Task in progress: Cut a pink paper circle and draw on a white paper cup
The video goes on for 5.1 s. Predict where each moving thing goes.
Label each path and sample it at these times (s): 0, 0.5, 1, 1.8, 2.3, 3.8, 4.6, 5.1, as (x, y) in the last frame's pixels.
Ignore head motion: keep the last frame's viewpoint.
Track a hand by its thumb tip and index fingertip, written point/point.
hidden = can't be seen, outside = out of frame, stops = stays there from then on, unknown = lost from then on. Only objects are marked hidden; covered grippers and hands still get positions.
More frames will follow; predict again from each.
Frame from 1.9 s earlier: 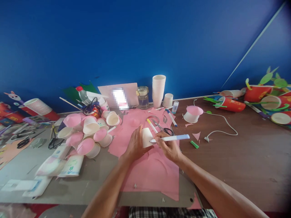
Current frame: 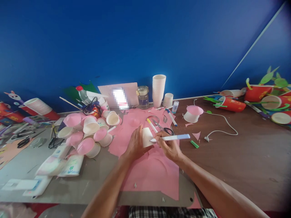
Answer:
white marker with light blue end: (170, 138) (169, 140) (168, 140) (170, 138) (170, 138) (171, 135) (171, 134) (174, 133)
right hand: (157, 136)/(156, 142) (155, 139)/(154, 145) (155, 141)/(154, 146) (156, 137)/(157, 143) (156, 138)/(156, 143) (158, 135)/(159, 141) (159, 135)/(160, 141) (161, 130)/(160, 134)

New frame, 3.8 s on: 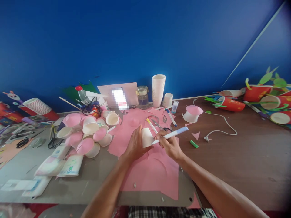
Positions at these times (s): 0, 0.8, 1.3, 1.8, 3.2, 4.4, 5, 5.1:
right hand: (158, 135)/(159, 142) (158, 135)/(159, 141) (161, 130)/(159, 134) (159, 133)/(158, 137) (160, 133)/(162, 139) stops

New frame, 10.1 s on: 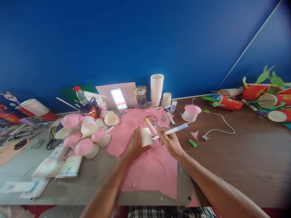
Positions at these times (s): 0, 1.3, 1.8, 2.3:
white paper cup: (146, 137) (142, 134) (141, 133) (151, 128)
white marker with light blue end: (170, 131) (164, 140) (162, 142) (170, 136)
left hand: (151, 146)/(142, 126) (148, 141)/(131, 123) (146, 140)/(130, 122) (145, 146)/(133, 122)
right hand: (159, 133)/(159, 138) (154, 136)/(153, 128) (151, 141)/(150, 130) (154, 134)/(154, 134)

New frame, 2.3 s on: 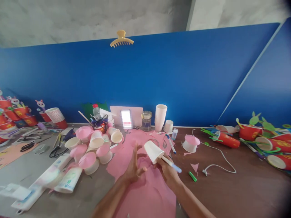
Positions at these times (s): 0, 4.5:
white paper cup: (154, 151) (136, 151)
white marker with light blue end: (170, 163) (158, 154)
left hand: (146, 169)/(138, 143) (130, 147)/(141, 150)
right hand: (156, 157)/(156, 158) (149, 150)/(144, 150)

